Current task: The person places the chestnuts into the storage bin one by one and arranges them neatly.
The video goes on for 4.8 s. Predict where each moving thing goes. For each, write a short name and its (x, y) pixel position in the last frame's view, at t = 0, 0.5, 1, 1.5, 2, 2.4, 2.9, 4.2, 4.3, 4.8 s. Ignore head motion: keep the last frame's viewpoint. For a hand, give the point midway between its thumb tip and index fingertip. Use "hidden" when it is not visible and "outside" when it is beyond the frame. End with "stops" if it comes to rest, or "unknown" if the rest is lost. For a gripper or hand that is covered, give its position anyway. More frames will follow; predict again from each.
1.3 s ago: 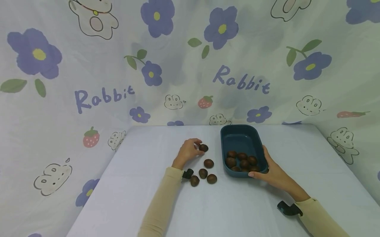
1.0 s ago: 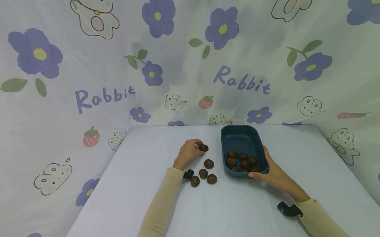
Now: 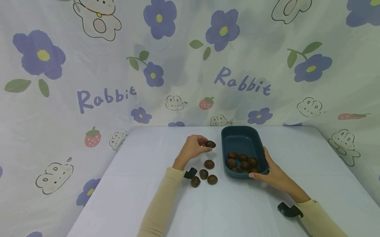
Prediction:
brown chestnut: (211, 144) (215, 143) (216, 135) (223, 130) (229, 135) (230, 139) (230, 140) stops
left hand: (204, 146) (209, 145) (210, 137) (217, 132) (223, 135) (224, 139) (224, 141) (206, 134) (202, 137) (188, 149)

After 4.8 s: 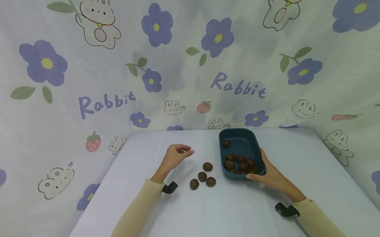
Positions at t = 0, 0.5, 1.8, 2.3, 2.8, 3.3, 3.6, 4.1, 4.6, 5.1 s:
brown chestnut: (194, 184) (194, 184) (194, 184) (191, 171) (196, 156) (206, 146) (211, 143) (221, 140) (226, 144) (227, 147)
left hand: (186, 151) (183, 172) (189, 186) (186, 174) (191, 158) (200, 148) (205, 145) (216, 142) (221, 146) (221, 148)

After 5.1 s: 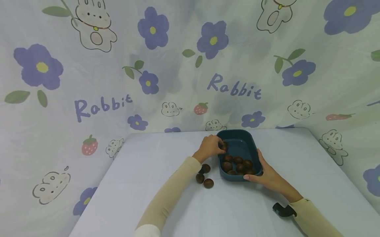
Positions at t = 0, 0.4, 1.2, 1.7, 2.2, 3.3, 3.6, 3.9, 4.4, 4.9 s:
brown chestnut: (206, 169) (206, 169) (206, 169) (206, 169) (206, 169) (206, 167) (206, 168) (206, 167) (204, 163) (204, 156)
left hand: (219, 149) (219, 152) (220, 153) (212, 143) (200, 152) (200, 169) (200, 170) (200, 169) (198, 164) (198, 158)

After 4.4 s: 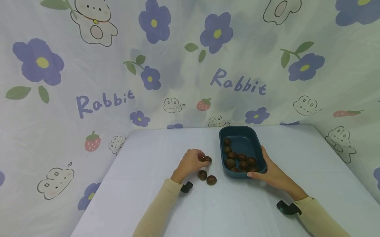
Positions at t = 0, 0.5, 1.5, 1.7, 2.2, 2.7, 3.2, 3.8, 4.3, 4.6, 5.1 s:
brown chestnut: (207, 160) (207, 154) (217, 135) (222, 135) (227, 138) (231, 144) (234, 146) (236, 149) stops
left hand: (201, 161) (201, 156) (211, 136) (215, 136) (223, 139) (226, 145) (228, 147) (230, 149) (231, 148) (227, 140) (204, 143)

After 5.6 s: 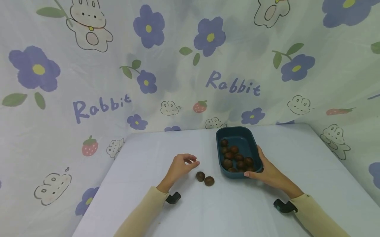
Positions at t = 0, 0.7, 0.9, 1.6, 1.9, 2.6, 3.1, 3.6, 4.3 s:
brown chestnut: (200, 176) (200, 176) (200, 176) (199, 173) (197, 164) (210, 145) (218, 138) (223, 137) (227, 139)
left hand: (192, 162) (193, 179) (195, 179) (194, 176) (192, 166) (205, 146) (213, 139) (219, 138) (224, 141)

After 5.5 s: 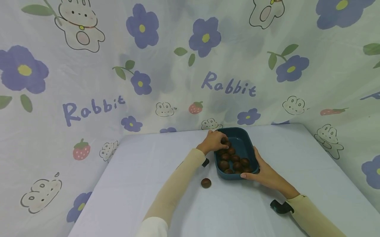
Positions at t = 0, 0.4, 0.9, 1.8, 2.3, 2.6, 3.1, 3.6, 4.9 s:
brown chestnut: (206, 183) (206, 183) (206, 183) (206, 183) (206, 182) (206, 183) (206, 183) (204, 173) (223, 152)
left hand: (223, 144) (224, 145) (221, 138) (194, 167) (200, 183) (201, 185) (200, 185) (198, 175) (218, 152)

